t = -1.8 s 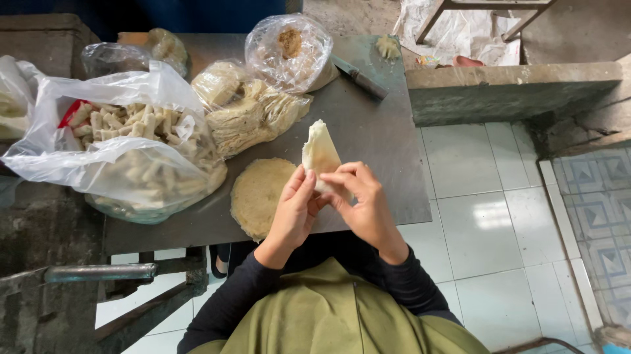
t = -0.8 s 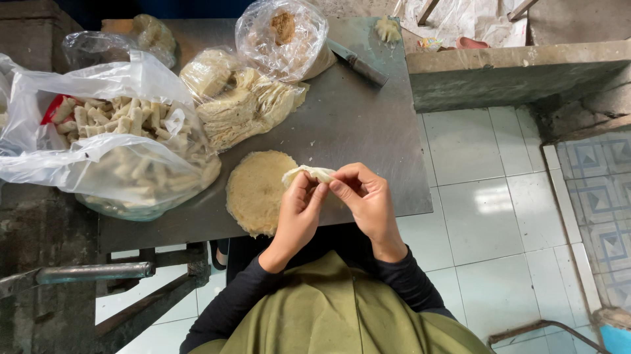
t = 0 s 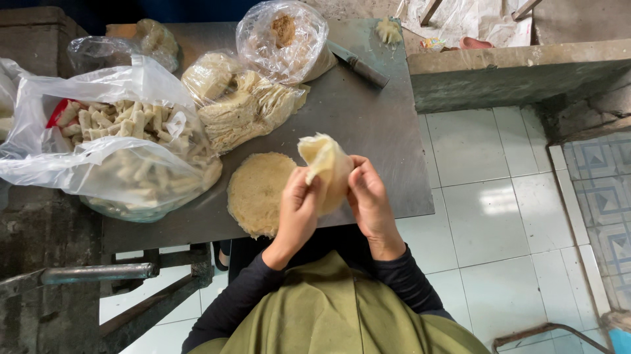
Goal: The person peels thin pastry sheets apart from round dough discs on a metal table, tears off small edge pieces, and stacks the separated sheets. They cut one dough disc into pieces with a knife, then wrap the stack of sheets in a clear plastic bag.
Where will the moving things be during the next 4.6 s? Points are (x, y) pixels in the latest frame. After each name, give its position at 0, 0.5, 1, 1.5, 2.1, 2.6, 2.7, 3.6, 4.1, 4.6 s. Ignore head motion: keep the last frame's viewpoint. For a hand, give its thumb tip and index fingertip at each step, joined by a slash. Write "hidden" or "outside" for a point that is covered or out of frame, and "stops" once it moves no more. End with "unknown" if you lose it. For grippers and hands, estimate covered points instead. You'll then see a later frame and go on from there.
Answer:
thin round pastry sheet: hidden hidden hidden (342, 176) (400, 145) (355, 157) (357, 157) (410, 144) (357, 139) (361, 148)
thin round pastry sheet: (326, 172) (329, 177) (331, 190) (324, 186) (267, 178) (234, 167) (236, 164) (254, 169) (253, 170) (289, 166)
left hand: (317, 181)/(324, 174) (296, 175)/(306, 163) (320, 186)/(317, 156) (315, 183)/(321, 165) (234, 170)/(243, 159) (218, 170)/(224, 154) (223, 170)/(230, 153) (242, 175)/(249, 160) (240, 173)/(248, 158) (275, 172)/(285, 160)
right hand: (353, 169)/(344, 161) (365, 159)/(356, 164) (333, 182)/(333, 163) (335, 172)/(335, 160) (433, 118)/(426, 122) (369, 134)/(374, 131) (370, 138)/(378, 133) (412, 102)/(406, 98) (354, 166)/(348, 161) (338, 196)/(347, 174)

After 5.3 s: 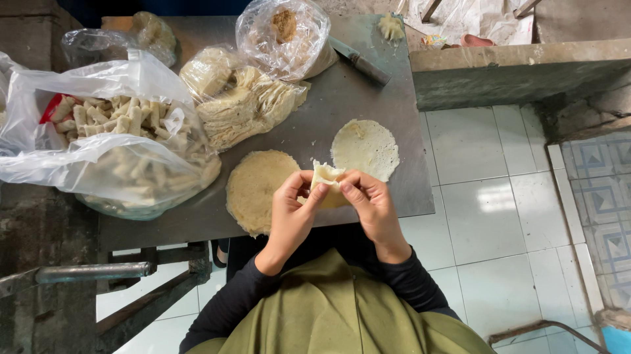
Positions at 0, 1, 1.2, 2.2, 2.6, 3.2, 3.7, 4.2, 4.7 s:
left hand: (326, 186)/(325, 180) (317, 187)/(323, 183) (321, 192)/(323, 185) (324, 188)/(322, 173) (313, 185)/(317, 178) (325, 183)/(326, 170) (288, 171)/(296, 171) (317, 187)/(318, 170) (302, 168)/(303, 165)
right hand: (344, 185)/(337, 188) (338, 189)/(333, 187) (334, 195)/(330, 193) (336, 187)/(332, 184) (340, 187)/(340, 173) (342, 183)/(337, 168) (359, 172)/(352, 158) (334, 179)/(335, 170) (355, 163)/(351, 162)

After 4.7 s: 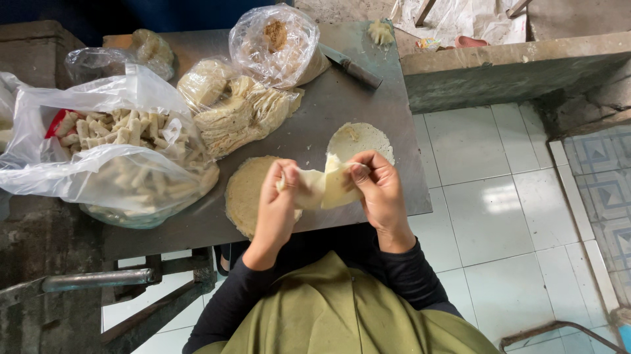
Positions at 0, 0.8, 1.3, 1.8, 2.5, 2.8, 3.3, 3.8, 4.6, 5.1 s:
thin round pastry sheet: (325, 187) (329, 199) (332, 207) (335, 199) (340, 196) (348, 181) (412, 164) (374, 128) (364, 155) (360, 163)
thin round pastry sheet: hidden hidden hidden (312, 201) (315, 193) (316, 186) (274, 178) (292, 179) (316, 180) (314, 186)
left hand: (301, 171)/(302, 169) (344, 199)/(330, 175) (333, 184)/(325, 176) (312, 174)/(313, 173) (329, 178)/(322, 177) (304, 171)/(300, 171) (288, 179)/(274, 150) (328, 136)/(344, 121) (340, 144)/(343, 135) (349, 147)/(345, 144)
right hand: (354, 165)/(350, 164) (335, 197)/(339, 180) (348, 185)/(339, 175) (364, 179)/(356, 176) (354, 185)/(353, 174) (365, 169)/(365, 170) (422, 142)/(418, 139) (413, 122)/(407, 122) (397, 140)/(394, 144) (381, 143)/(382, 147)

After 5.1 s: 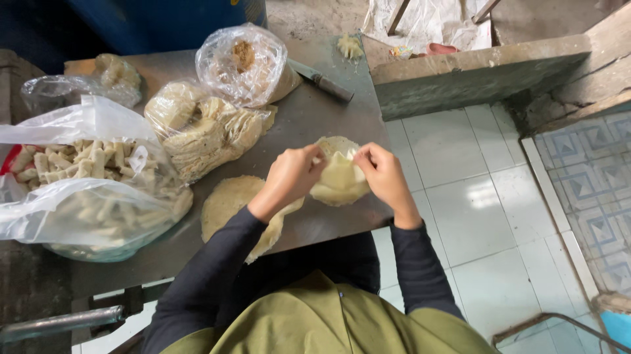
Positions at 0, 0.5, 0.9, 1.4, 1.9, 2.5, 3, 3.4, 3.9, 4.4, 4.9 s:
thin round pastry sheet: (338, 177) (336, 172) (335, 170) (342, 148) (342, 148) hidden hidden hidden hidden hidden hidden
thin round pastry sheet: (292, 205) (288, 206) (288, 206) (323, 183) (338, 180) (337, 167) (324, 152) stops
left hand: (325, 163)/(322, 159) (315, 152)/(309, 154) (313, 151)/(305, 152) (322, 180)/(325, 142) (317, 164)/(324, 163) (310, 185)/(319, 182) (218, 234)/(206, 215) (212, 254)/(210, 250) (188, 244)/(184, 236) (210, 249)/(206, 245) (223, 247)/(209, 244)
right hand: (357, 156)/(358, 160) (352, 145)/(357, 148) (352, 144)/(360, 142) (331, 180)/(327, 170) (366, 167)/(357, 168) (362, 190)/(351, 186) (260, 254)/(250, 240) (249, 247)/(242, 239) (219, 246)/(216, 237) (226, 242)/(219, 237) (232, 222)/(227, 220)

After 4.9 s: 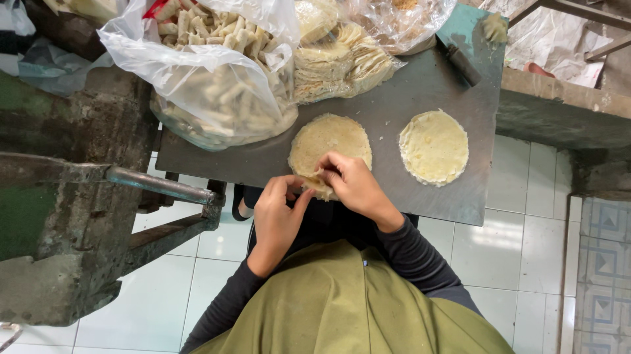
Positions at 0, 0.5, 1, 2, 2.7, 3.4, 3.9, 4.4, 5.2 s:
thin round pastry sheet: hidden hidden hidden hidden (402, 136) (458, 132) (440, 122) (434, 128) (486, 112)
layered round pastry sheets: (329, 157) (325, 161) (351, 143) (410, 165) (375, 117) (356, 120) (319, 98) (344, 113) (399, 127)
left hand: (310, 191)/(300, 183) (307, 188)/(302, 177) (310, 183)/(307, 181) (394, 156)/(406, 139) (370, 141)/(384, 132) (314, 98)/(345, 93) (282, 86)/(308, 75) (312, 98)/(337, 91) (401, 164)/(408, 116)
right hand: (323, 173)/(319, 169) (333, 156)/(326, 157) (379, 130)/(366, 121) (451, 117)/(440, 114) (396, 121)/(393, 116) (512, 97)/(493, 97) (470, 92)/(467, 96) (455, 106)/(470, 99) (416, 140)/(406, 136)

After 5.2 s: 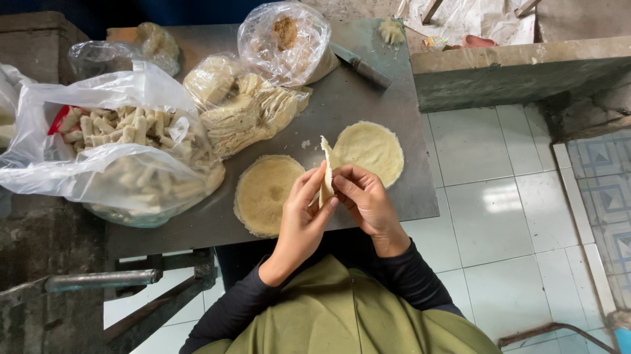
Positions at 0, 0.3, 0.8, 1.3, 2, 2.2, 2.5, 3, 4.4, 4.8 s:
thin round pastry sheet: hidden hidden hidden hidden hidden hidden hidden (324, 182) (369, 156) (369, 162)
layered round pastry sheets: (326, 171) (336, 179) (326, 185) (326, 189) (325, 172) (322, 178) (322, 177) (362, 187) (482, 203) (473, 200)
left hand: (334, 202)/(327, 163) (336, 201)/(331, 172) (320, 191)/(325, 185) (320, 190)/(322, 188) (313, 175)/(317, 174) (319, 181)/(319, 178) (291, 163)/(311, 159) (314, 158)/(320, 158) (389, 191)/(387, 176) (359, 141)/(357, 125)
right hand: (342, 178)/(335, 175) (341, 181)/(337, 177) (338, 193)/(334, 189) (337, 187)/(336, 182) (345, 183)/(345, 170) (340, 177)/(338, 167) (354, 176)/(344, 162) (383, 169)/(372, 167) (517, 199)/(513, 190) (505, 196)/(498, 188)

